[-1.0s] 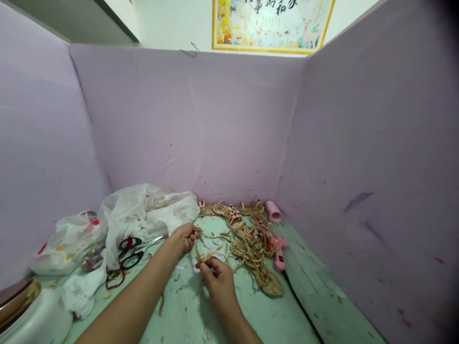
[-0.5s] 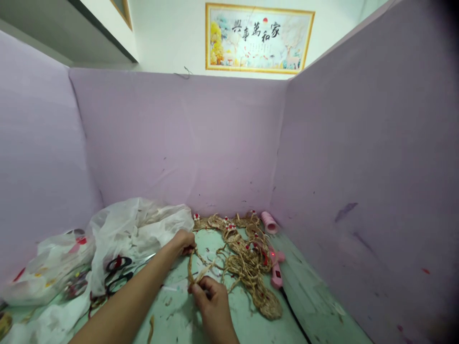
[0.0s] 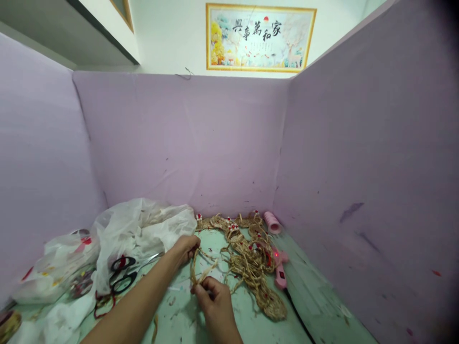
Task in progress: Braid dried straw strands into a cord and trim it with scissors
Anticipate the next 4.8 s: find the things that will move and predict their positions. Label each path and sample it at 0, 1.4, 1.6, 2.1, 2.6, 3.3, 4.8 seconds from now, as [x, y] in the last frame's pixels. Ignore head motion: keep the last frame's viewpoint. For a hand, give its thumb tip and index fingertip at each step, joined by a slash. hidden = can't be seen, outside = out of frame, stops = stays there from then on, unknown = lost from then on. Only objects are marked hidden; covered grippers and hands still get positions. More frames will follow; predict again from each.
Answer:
braided straw cord: [194, 266] [195, 280] [195, 321] outside outside outside outside
left hand: [198, 246]/[198, 248] [201, 254]/[200, 253] [184, 283]/[177, 294] outside [154, 336]/outside outside outside
right hand: [196, 287]/[192, 296] [198, 284]/[196, 292] [198, 281]/[198, 291] outside outside outside [174, 334]/[181, 338]

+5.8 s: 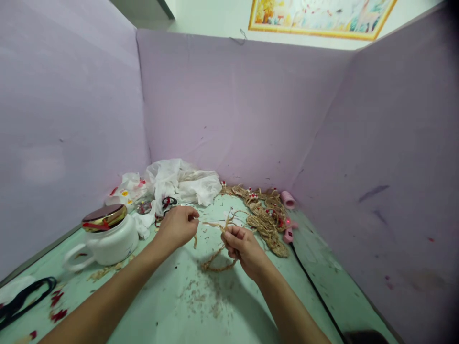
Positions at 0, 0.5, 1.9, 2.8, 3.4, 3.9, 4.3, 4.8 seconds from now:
left hand: [197, 218]/[201, 216] [224, 234]/[221, 241] [205, 217]/[211, 215] [216, 254]/[217, 255] [219, 232]/[218, 241] [218, 234]/[216, 246] [220, 235]/[220, 238] [225, 234]/[223, 238]
right hand: [222, 234]/[229, 242] [223, 234]/[228, 241] [222, 238]/[223, 241] [212, 267]/[219, 275] [222, 232]/[223, 237] [221, 231]/[224, 225] [224, 229]/[229, 233] [223, 232]/[227, 231]

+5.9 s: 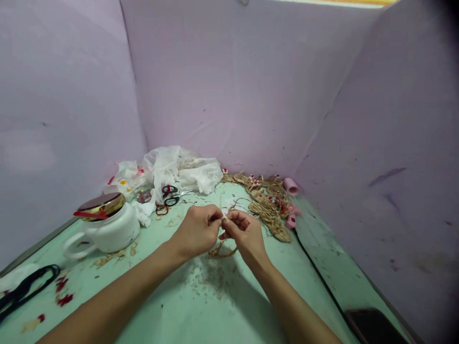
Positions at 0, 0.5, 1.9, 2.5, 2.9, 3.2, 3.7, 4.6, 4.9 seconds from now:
braided straw cord: [225, 254] [224, 254] [228, 256] [224, 259] [224, 261] [225, 266] [222, 264] [227, 252] [228, 259]
left hand: [219, 222]/[223, 226] [224, 219]/[220, 221] [225, 215]/[221, 226] [223, 218]/[221, 227] [212, 208]/[209, 219] [215, 201]/[213, 209] [215, 207]/[211, 217] [230, 224]/[221, 241] [232, 220]/[226, 230]
right hand: [222, 219]/[225, 221] [219, 220]/[225, 223] [222, 220]/[225, 222] [220, 222]/[223, 228] [214, 228]/[214, 235] [220, 222]/[216, 229] [222, 221]/[229, 226] [232, 211]/[230, 214] [224, 222]/[223, 233]

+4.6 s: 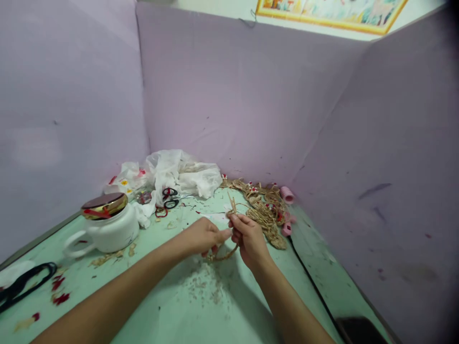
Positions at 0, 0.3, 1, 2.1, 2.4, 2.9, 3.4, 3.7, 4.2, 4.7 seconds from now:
braided straw cord: [225, 256] [226, 263] [194, 262] [218, 257] [214, 246] [204, 247] [203, 244] [206, 244] [204, 228] [208, 225]
left hand: [230, 229]/[219, 245] [232, 224]/[225, 235] [191, 257]/[191, 254] [189, 237]/[197, 227] [229, 231]/[227, 239] [216, 223]/[208, 228] [218, 221]/[212, 230] [215, 225]/[214, 233] [206, 219]/[203, 226] [202, 221]/[197, 227]
right hand: [232, 216]/[229, 219] [223, 226]/[222, 238] [223, 250]/[209, 268] [247, 193]/[254, 206] [253, 195]/[253, 212] [215, 228]/[215, 222] [221, 226]/[222, 221] [223, 233]/[227, 229] [217, 226]/[215, 212] [225, 226]/[234, 227]

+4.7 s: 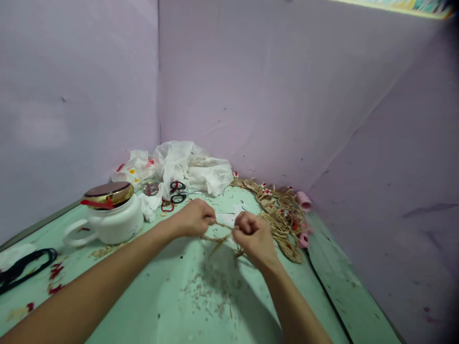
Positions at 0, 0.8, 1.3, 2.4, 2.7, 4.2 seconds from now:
braided straw cord: [218, 227] [200, 190] [206, 238] [223, 249] [221, 247] [238, 235]
black-handled scissors: [183, 193] [183, 193] [183, 193] [183, 193] [183, 193] [189, 176]
left hand: [211, 222]/[205, 227] [196, 189]/[189, 195] [213, 217]/[209, 219] [231, 215]/[228, 224] [224, 211]/[223, 216] [188, 191]/[185, 186]
right hand: [239, 231]/[249, 234] [303, 196]/[310, 201] [266, 184]/[268, 180] [242, 259]/[230, 253] [223, 280]/[225, 271] [246, 264]/[245, 258]

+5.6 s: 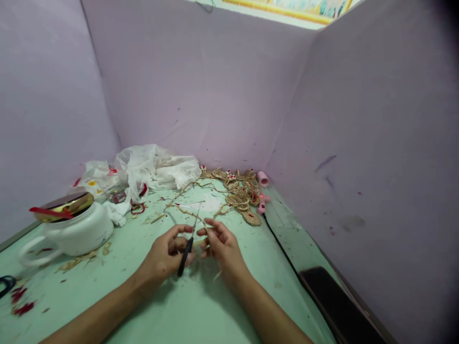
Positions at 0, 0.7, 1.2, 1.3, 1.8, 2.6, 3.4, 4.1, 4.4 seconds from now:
braided straw cord: [201, 221] [181, 250] [181, 250] [182, 248] [180, 245] [200, 217] [199, 218] [187, 243] [192, 227]
black-handled scissors: [191, 239] [168, 222] [167, 219] [167, 219] [168, 217] [186, 241] [184, 231] [169, 221] [178, 223]
left hand: [197, 255]/[194, 234] [184, 236]/[178, 224] [183, 235]/[177, 222] [182, 233]/[176, 221] [181, 234]/[176, 221] [180, 255]/[191, 235] [183, 247]/[191, 238] [183, 234]/[179, 221] [187, 238]/[186, 226]
right hand: [207, 234]/[205, 223] [188, 258]/[183, 255] [184, 267]/[184, 267] [194, 265]/[187, 264] [184, 256]/[187, 261] [210, 231]/[207, 235] [209, 232]/[204, 231] [193, 249]/[185, 253] [196, 244]/[195, 242]

